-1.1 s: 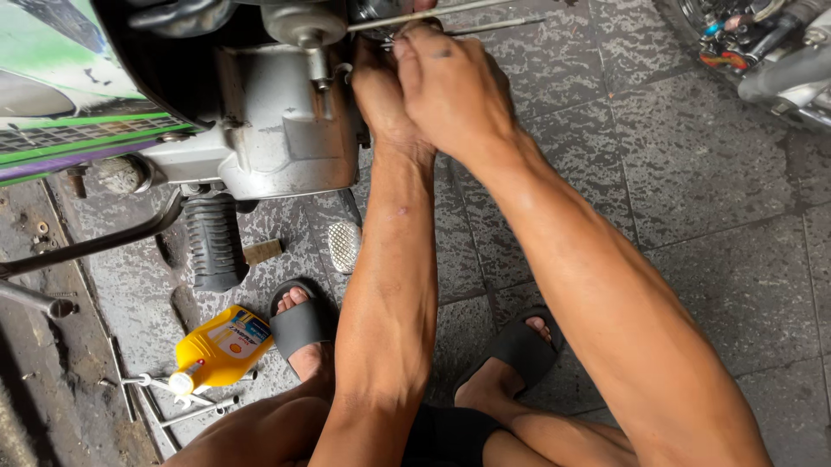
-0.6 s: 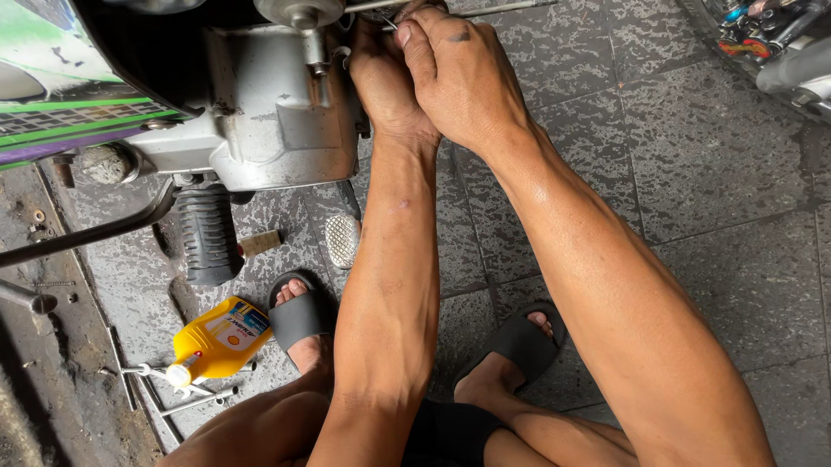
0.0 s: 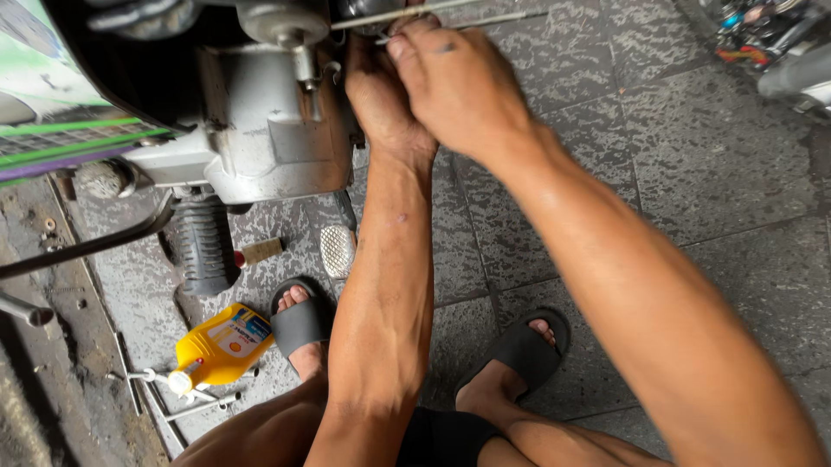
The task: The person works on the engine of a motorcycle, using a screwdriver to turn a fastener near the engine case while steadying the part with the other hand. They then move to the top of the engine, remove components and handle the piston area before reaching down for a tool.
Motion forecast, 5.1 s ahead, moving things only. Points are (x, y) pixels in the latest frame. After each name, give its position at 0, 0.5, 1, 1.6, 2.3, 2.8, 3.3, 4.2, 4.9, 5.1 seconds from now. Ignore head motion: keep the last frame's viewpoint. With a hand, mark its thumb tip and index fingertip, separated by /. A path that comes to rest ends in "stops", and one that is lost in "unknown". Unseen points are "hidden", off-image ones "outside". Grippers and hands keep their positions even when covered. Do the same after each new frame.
small screwdriver with yellow and black handle: (384, 42) (457, 97) (443, 86) (435, 111) (422, 90) (406, 74) (403, 90) (393, 75) (470, 140) (486, 163)
left hand: (359, 21)/outside (343, 36)/(382, 10) (339, 43)/(381, 2) (327, 36)/outside (388, 52)/(411, 34) (399, 57)/(420, 40) (397, 65)/(412, 49) (360, 46)/(393, 39) (326, 37)/outside (307, 31)/outside
right hand: (395, 36)/(398, 39) (471, 95)/(459, 98) (442, 94)/(437, 65) (426, 123)/(424, 80) (411, 93)/(421, 68) (390, 67)/(398, 44) (382, 66)/(382, 50) (382, 72)/(385, 47) (460, 143)/(463, 122) (480, 167)/(483, 148)

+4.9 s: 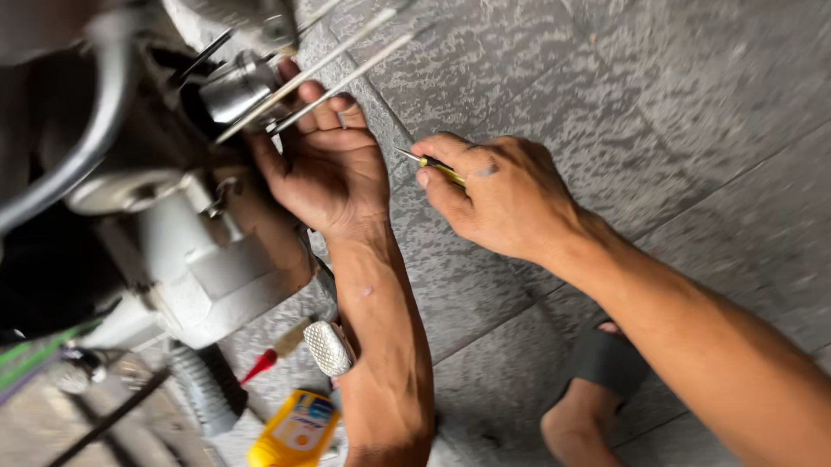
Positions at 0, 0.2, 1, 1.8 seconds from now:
small screwdriver with yellow and black handle: (435, 166) (468, 179) (509, 226) hidden
left hand: (249, 125)/(258, 77) (228, 129)/(250, 82) (187, 124)/(234, 70) (410, 206)/(454, 191)
right hand: (424, 175)/(420, 149) (461, 186)/(458, 163) (497, 228)/(493, 215) (472, 227)/(473, 229)

